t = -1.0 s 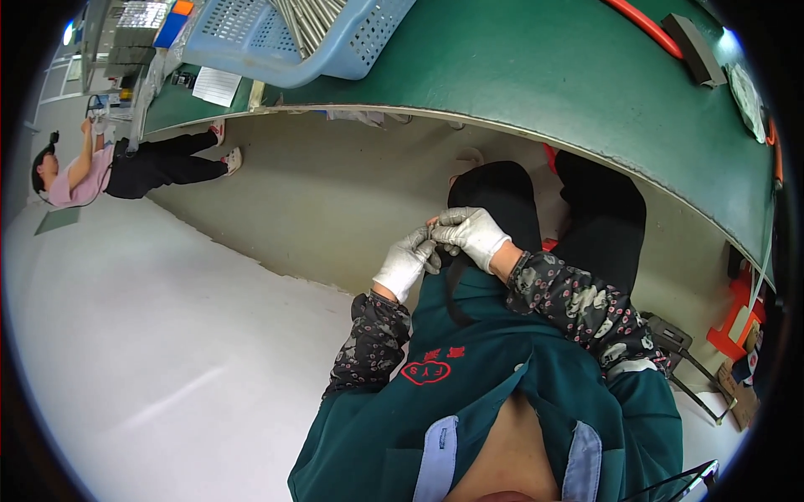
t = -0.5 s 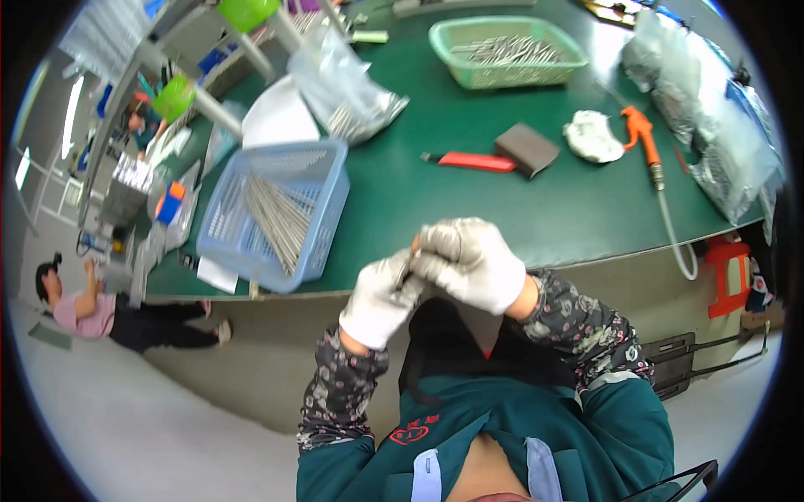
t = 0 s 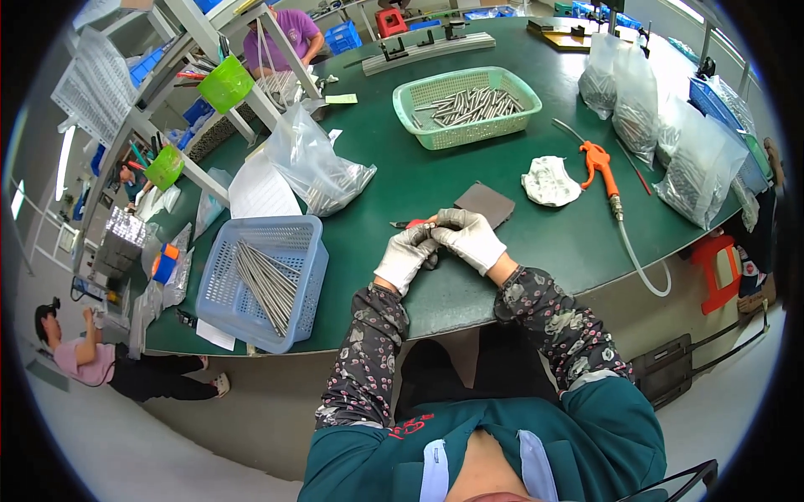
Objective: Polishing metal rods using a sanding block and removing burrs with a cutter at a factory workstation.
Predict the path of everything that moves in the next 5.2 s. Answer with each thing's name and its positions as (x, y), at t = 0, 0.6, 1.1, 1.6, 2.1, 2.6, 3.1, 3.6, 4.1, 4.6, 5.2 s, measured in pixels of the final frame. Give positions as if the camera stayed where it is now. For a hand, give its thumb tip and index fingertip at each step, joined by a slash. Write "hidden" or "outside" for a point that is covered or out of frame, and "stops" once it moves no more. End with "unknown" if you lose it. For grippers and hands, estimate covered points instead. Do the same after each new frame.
left hand: (437, 241)/(441, 231) (428, 250)/(431, 236) (423, 254)/(425, 237) (415, 253)/(411, 235) (407, 253)/(407, 243) (402, 255)/(404, 247) (401, 252)/(401, 245) (402, 256)/(398, 244) (400, 261)/(395, 248) (399, 267)/(398, 252) (400, 268)/(402, 253)
right hand: (434, 232)/(430, 223) (427, 245)/(423, 238) (424, 255)/(416, 244) (422, 257)/(414, 246) (421, 243)/(420, 244) (421, 245)/(420, 248) (414, 254)/(410, 250) (410, 257)/(407, 252) (403, 270)/(398, 259) unknown

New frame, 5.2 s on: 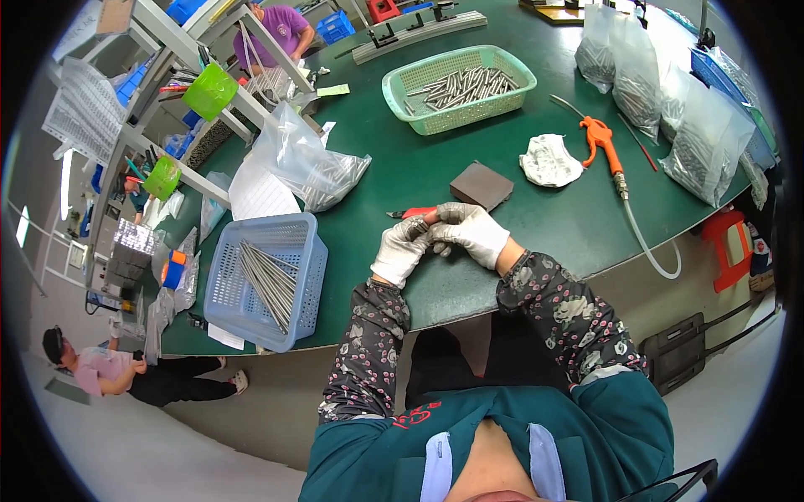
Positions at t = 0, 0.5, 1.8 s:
red utility cutter: (420, 212) (420, 212) (442, 212)
left hand: (431, 234)/(432, 218) (444, 240)/(449, 233) (426, 219)/(424, 209)
right hand: (432, 230)/(426, 223) (430, 227)/(432, 216) (476, 205)/(480, 164)

